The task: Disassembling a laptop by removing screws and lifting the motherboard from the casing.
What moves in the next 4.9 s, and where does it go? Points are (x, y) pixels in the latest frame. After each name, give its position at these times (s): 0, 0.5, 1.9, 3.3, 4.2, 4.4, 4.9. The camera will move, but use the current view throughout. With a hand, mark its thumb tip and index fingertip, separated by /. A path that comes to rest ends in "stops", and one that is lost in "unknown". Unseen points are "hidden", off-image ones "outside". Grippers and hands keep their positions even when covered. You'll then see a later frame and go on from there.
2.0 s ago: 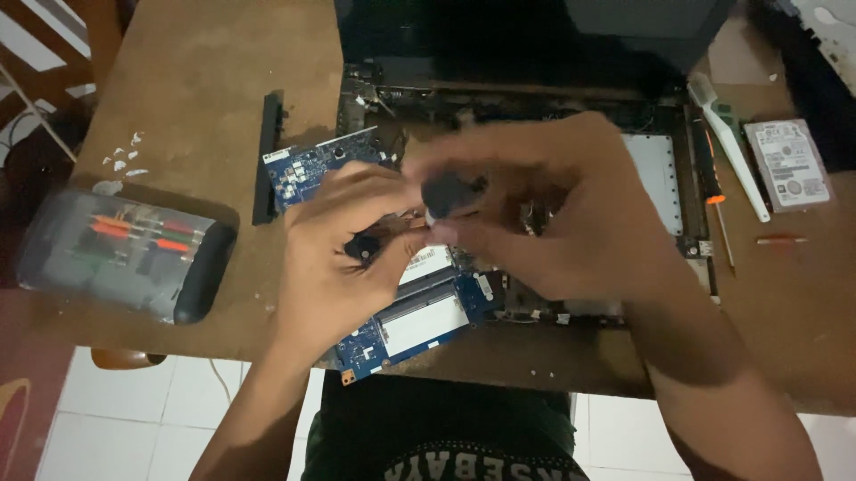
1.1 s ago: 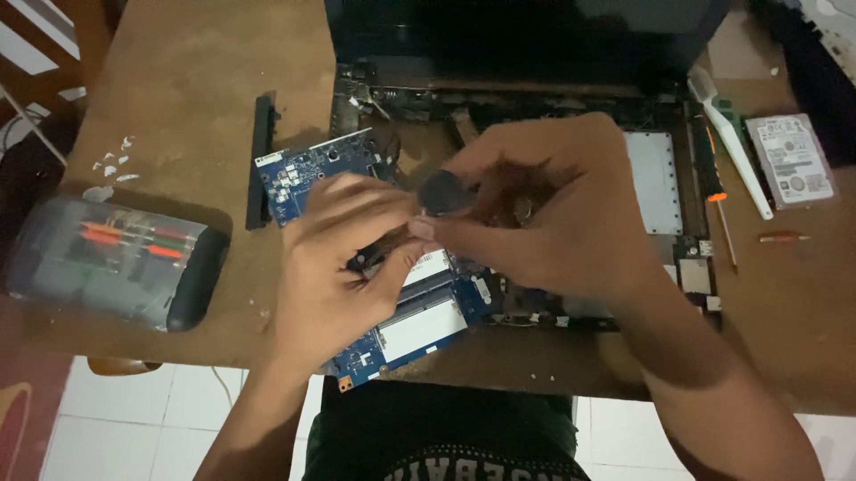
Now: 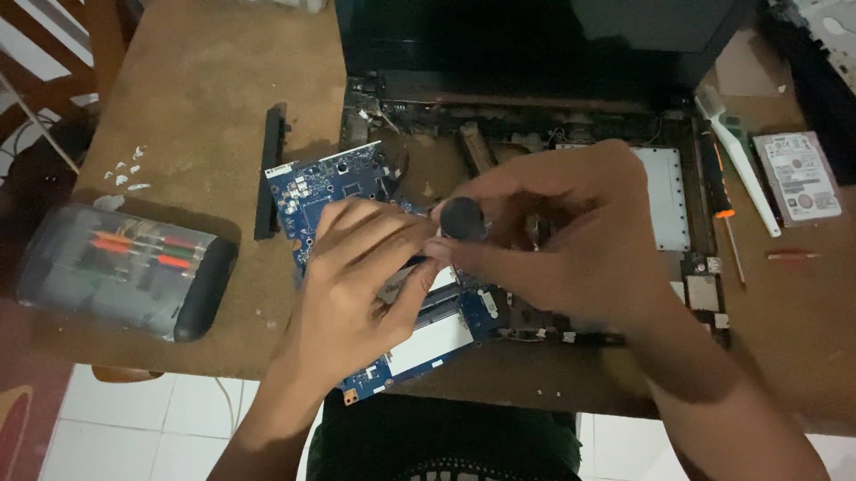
blue and white screwdriver: (456, 226) (448, 227) (412, 239) (414, 232) (416, 225) (407, 230) (242, 206)
left hand: (437, 251)/(441, 244) (432, 250)/(432, 255) (440, 254)/(430, 247) (436, 248)/(431, 245) (420, 246)/(406, 262) (414, 255)/(413, 244) (284, 251)/(303, 226)
right hand: (437, 250)/(437, 213) (433, 255)/(426, 216) (633, 180)/(624, 174) (616, 176)/(610, 165) (649, 189)/(648, 190) (641, 178)/(641, 187) (399, 254)/(388, 258)

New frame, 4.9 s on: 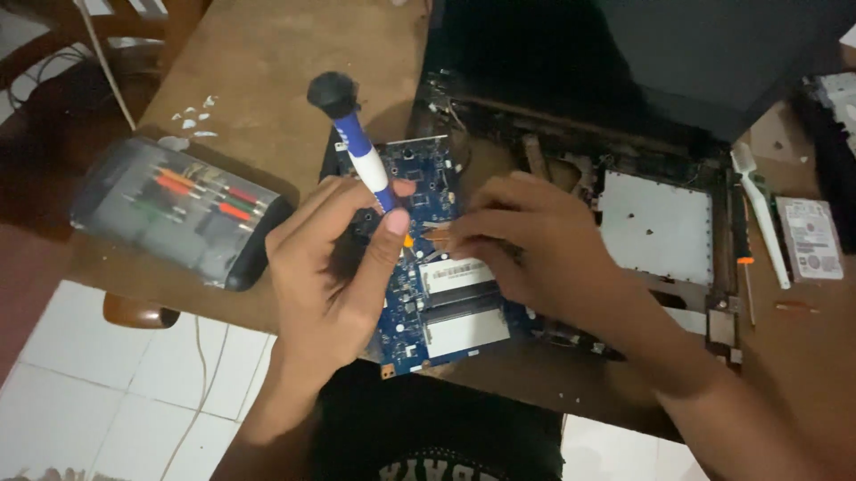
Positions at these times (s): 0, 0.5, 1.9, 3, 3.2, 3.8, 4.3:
blue and white screwdriver: (366, 163) (336, 177) (481, 209) (440, 223) (446, 222) (456, 234) (451, 219)
left hand: (401, 212)/(409, 194) (366, 219)/(375, 207) (404, 233)/(419, 215) (419, 241)/(437, 240) (431, 257)/(434, 235) (428, 254)/(436, 244) (425, 251)/(431, 240)
right hand: (462, 241)/(455, 242) (428, 246)/(421, 250) (484, 219)/(461, 207) (444, 230)/(416, 195) (444, 226)/(432, 200) (383, 256)/(468, 251) (391, 249)/(450, 230)

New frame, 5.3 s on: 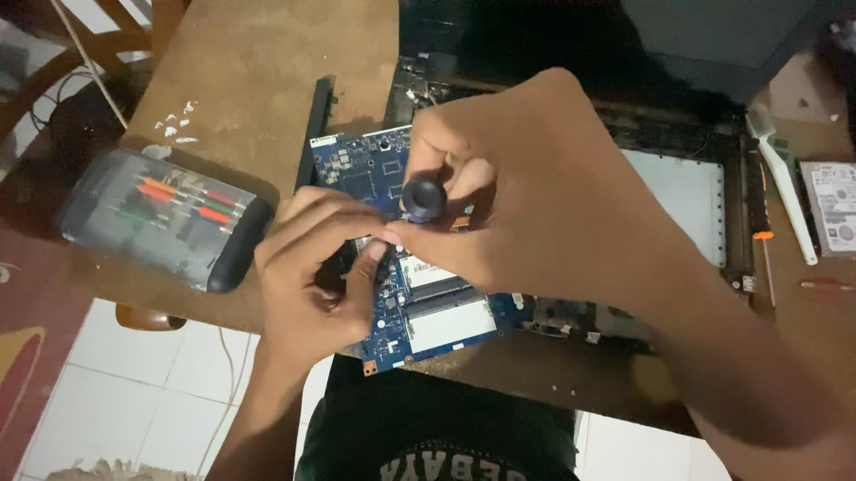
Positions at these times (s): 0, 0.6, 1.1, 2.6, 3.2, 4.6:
blue and white screwdriver: (421, 203) (431, 198) (421, 209) (387, 215) (403, 205) hidden
blue laptop motherboard: (408, 261) (408, 261) (408, 261) (408, 261) (408, 261) (437, 247)
left hand: (378, 238)/(397, 237) (407, 238)/(415, 232) (405, 239)/(411, 238) (390, 239)/(405, 230) (389, 241)/(406, 243) (414, 249)/(410, 254)
right hand: (383, 235)/(442, 209) (400, 226)/(409, 229) (447, 204)/(405, 234) (376, 253)/(401, 241) (379, 243)/(384, 237) unknown

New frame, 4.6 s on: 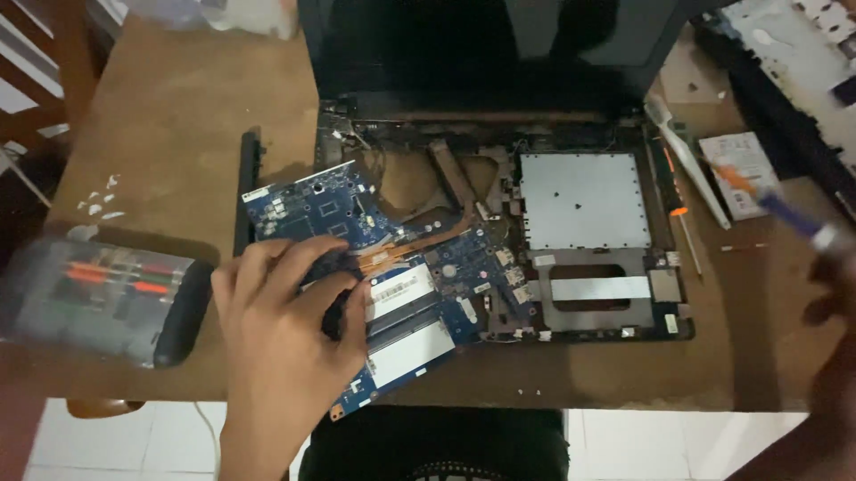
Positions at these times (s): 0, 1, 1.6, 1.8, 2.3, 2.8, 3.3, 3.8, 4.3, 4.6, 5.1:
blue laptop motherboard: (380, 278) (367, 284) (362, 289) (364, 286) (362, 283) (356, 276) (356, 275) (349, 282) (340, 284) (341, 275) (339, 261)
left hand: (357, 285)/(355, 290) (353, 377)/(255, 299) (329, 377)/(285, 307) (330, 368)/(289, 309) (319, 368)/(282, 297) (298, 348)/(271, 287) (289, 347)/(264, 288) (273, 350)/(250, 296) (255, 339)/(245, 285) (252, 321)/(235, 273) (235, 282)/(227, 232)

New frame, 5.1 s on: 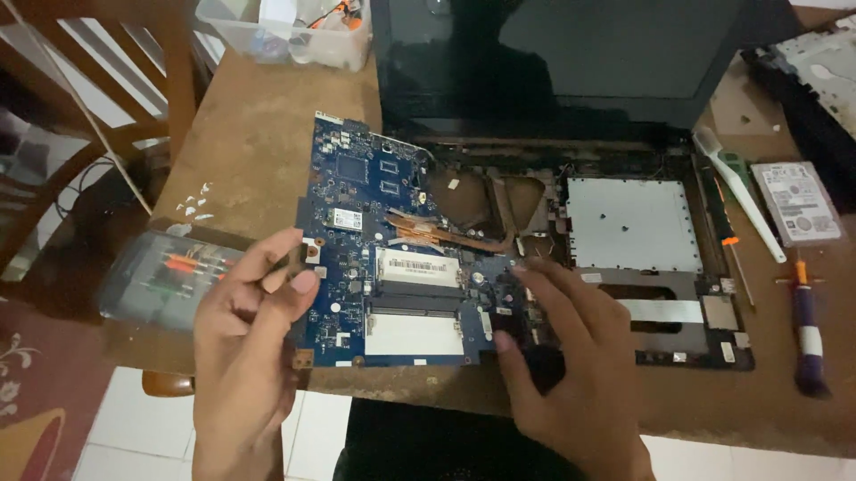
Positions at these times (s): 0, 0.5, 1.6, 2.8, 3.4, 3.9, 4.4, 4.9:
blue laptop motherboard: (405, 258) (401, 256) (418, 249) (341, 174) (395, 143) (443, 123) (492, 66) (574, 197)
left hand: (310, 273)/(303, 231) (311, 270)/(302, 227) (459, 322)/(379, 267) (342, 255)/(329, 276) (379, 215)/(370, 232) (424, 178)/(424, 176) (450, 92)/(446, 103) (511, 235)/(538, 215)
right hand: (499, 339)/(521, 269) (474, 359)/(503, 267) (493, 336)/(519, 291) (556, 345)/(556, 280) (554, 337)/(543, 291) (553, 331)/(538, 291) (554, 325)/(536, 289) (559, 328)/(537, 294)

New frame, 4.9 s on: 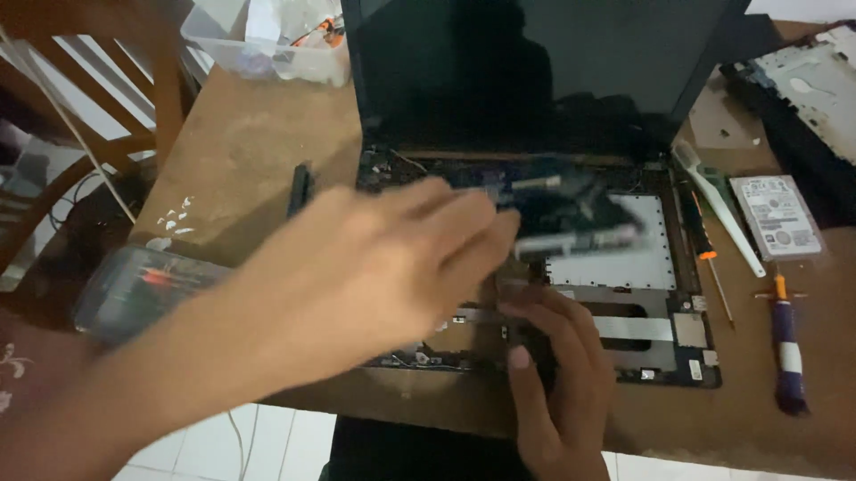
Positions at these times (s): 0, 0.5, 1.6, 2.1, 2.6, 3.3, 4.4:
blue laptop motherboard: (528, 214) (461, 270) (462, 286) (454, 279) (450, 270) (450, 272) (443, 272)
left hand: (468, 250)/(492, 231) (453, 335)/(484, 315) (441, 351)/(454, 318) (448, 357)/(457, 321) (436, 360)/(455, 325) (446, 354)/(407, 261) (438, 328)/(399, 265)
right hand: (521, 343)/(503, 308) (565, 359)/(593, 343) (549, 393)/(550, 336) (525, 379)/(533, 322) (521, 363)/(532, 311) (528, 343)/(531, 293) (464, 191)/(429, 192)

